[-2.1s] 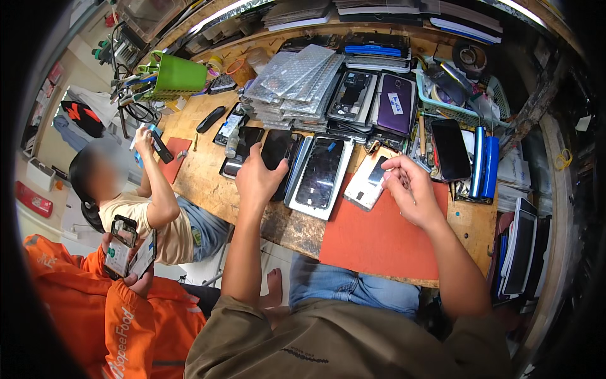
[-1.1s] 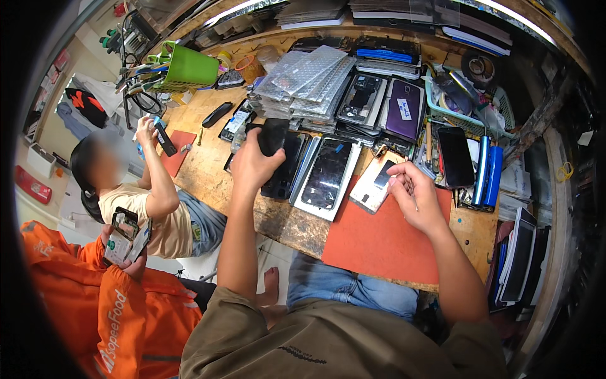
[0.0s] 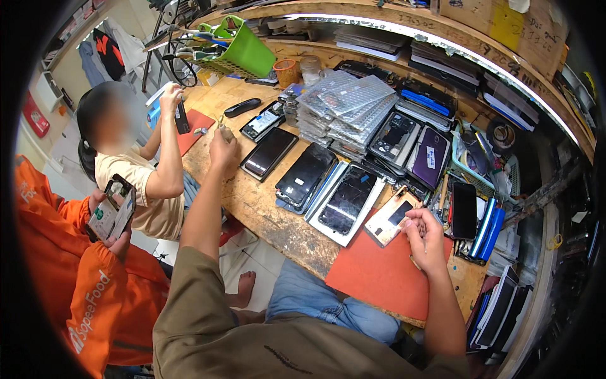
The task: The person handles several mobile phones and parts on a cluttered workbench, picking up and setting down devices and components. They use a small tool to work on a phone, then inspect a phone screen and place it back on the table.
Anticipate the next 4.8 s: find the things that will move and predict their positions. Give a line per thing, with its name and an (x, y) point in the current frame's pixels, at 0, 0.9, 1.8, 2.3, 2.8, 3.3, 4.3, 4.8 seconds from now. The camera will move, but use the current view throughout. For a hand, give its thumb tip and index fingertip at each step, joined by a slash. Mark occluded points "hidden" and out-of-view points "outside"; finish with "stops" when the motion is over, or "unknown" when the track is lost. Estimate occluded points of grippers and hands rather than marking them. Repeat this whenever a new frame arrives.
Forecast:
glossy black phone in a case: (269, 153) (270, 147) (280, 158) stops
small clear glass jar: (292, 111) (292, 111) (292, 111) (292, 111) (292, 111) (292, 111) (292, 111) (295, 98)
metal tweezers: (422, 237) (425, 232) (424, 235) (422, 236) (419, 239) (416, 239) (414, 244) (413, 247)
left hand: (234, 136)/(224, 132) (276, 159)/(262, 143) (272, 161)/(270, 155) (263, 137)/(262, 134) (246, 133)/(247, 132) (262, 134)/(248, 122) (269, 132)/(260, 127) (299, 115)/(291, 92)

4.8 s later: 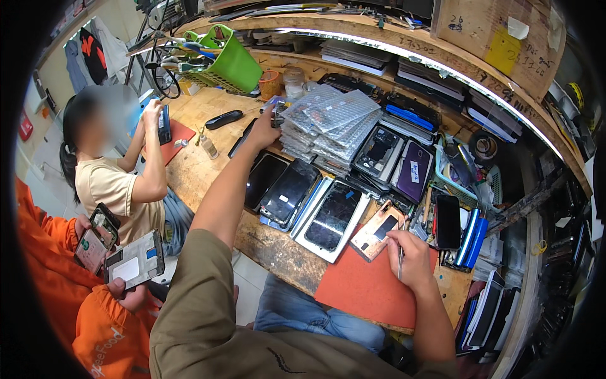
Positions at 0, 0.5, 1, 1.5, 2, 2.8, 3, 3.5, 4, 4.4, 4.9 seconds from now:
opened phone with white battery: (244, 138) (244, 138) (244, 138) (259, 140) (262, 141) (252, 140) stops
small clear glass jar: (277, 114) (240, 101) (248, 110) stops
copper-backed phone display: (378, 231) (378, 231) (378, 231) (378, 231) (378, 231) (378, 231) (385, 226) (399, 176) (417, 169) stops
metal tweezers: (400, 262) (397, 263) (395, 263) (402, 256) (400, 258) (411, 243) (415, 247) stops
left hand: (280, 130)/(273, 107) (252, 105)/(237, 99) (257, 120)/(240, 116) (265, 149)/(256, 141) (258, 147)/(252, 140) (301, 165)/(298, 157) (378, 240)/(373, 216) (403, 187)/(394, 171) (413, 163)/(403, 146) (272, 213)/(274, 210) (275, 228)/(275, 232)
right hand: (392, 241)/(391, 236) (389, 243)/(389, 239) (388, 245)/(387, 240) (395, 237)/(395, 233) (392, 238)/(391, 233) (410, 233)/(410, 224) (415, 239)/(411, 230) (414, 227)/(417, 223) (407, 228)/(409, 226) (409, 229)/(410, 224) (418, 201)/(423, 198)

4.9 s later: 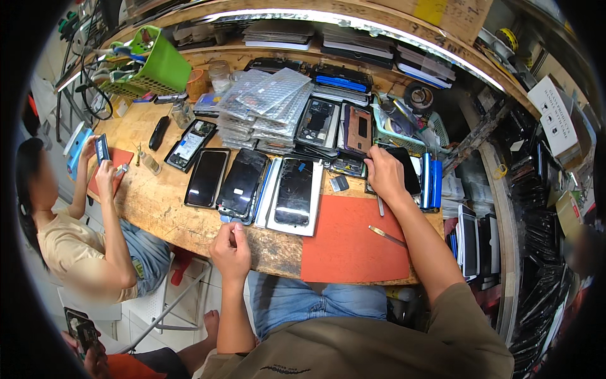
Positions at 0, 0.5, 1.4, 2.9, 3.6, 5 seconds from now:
copper-backed phone display: (358, 130) (361, 110) (327, 116) hidden hidden hidden
purple phone back cover: (345, 131) (351, 111) (314, 139) hidden hidden (95, 194)
white tray with cracked black screen: (294, 193) (294, 193) (294, 193) (294, 193) (290, 194) (252, 205)
metal tweezers: (381, 204) (381, 204) (381, 204) (381, 204) (390, 177) (387, 180)
left hand: (238, 225)/(239, 229) (243, 227)/(244, 229) (236, 227)/(237, 231) (230, 225)/(230, 230) (297, 222)/(270, 190) (266, 237)/(236, 214)
right hand: (368, 160)/(372, 155) (378, 146)/(381, 140) (323, 153)/(331, 132) (397, 175)/(400, 171) (383, 183)/(386, 175) (384, 185)/(386, 178)

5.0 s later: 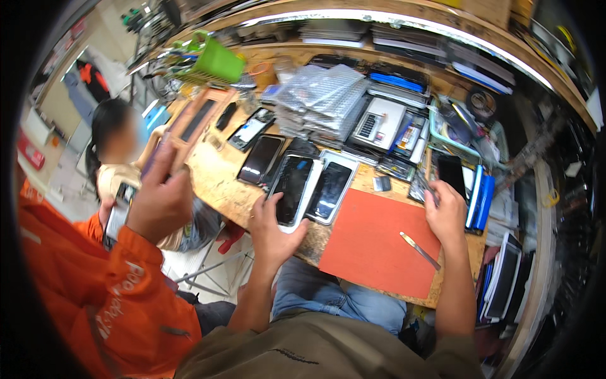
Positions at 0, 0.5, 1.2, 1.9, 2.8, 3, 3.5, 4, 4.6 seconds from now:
white tray with cracked black screen: (294, 189) (315, 185) (295, 179) (323, 179) (324, 186) stops
left hand: (301, 221)/(277, 195) (324, 221)/(299, 193) (306, 212)/(280, 184) (328, 210)/(301, 178) (345, 154)/(342, 152) (345, 157)/(340, 154) (346, 154)/(341, 153) (403, 167)/(399, 162) (416, 192)/(418, 189)

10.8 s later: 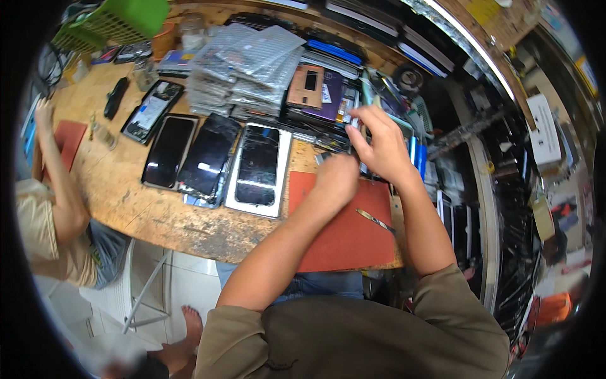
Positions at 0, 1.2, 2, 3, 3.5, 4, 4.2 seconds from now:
opened phone with white battery: (151, 111) (151, 111) (157, 103) (140, 123) (137, 265) (160, 240) (164, 246)
white tray with cracked black screen: (259, 168) (259, 168) (259, 168) (259, 168) (221, 163) (204, 157) (204, 156)
left hand: (351, 171)/(349, 170) (183, 232)/(185, 225) (160, 117)/(148, 97) (143, 156)/(126, 121) (160, 295)/(124, 265) (181, 276)/(141, 240) (185, 281)/(146, 245)
right hand: (354, 133)/(356, 122) (359, 194)/(363, 188) (331, 241)/(333, 236) (308, 224)/(314, 192) (242, 210)/(251, 171) (244, 170)/(253, 148) (239, 163)/(244, 146)

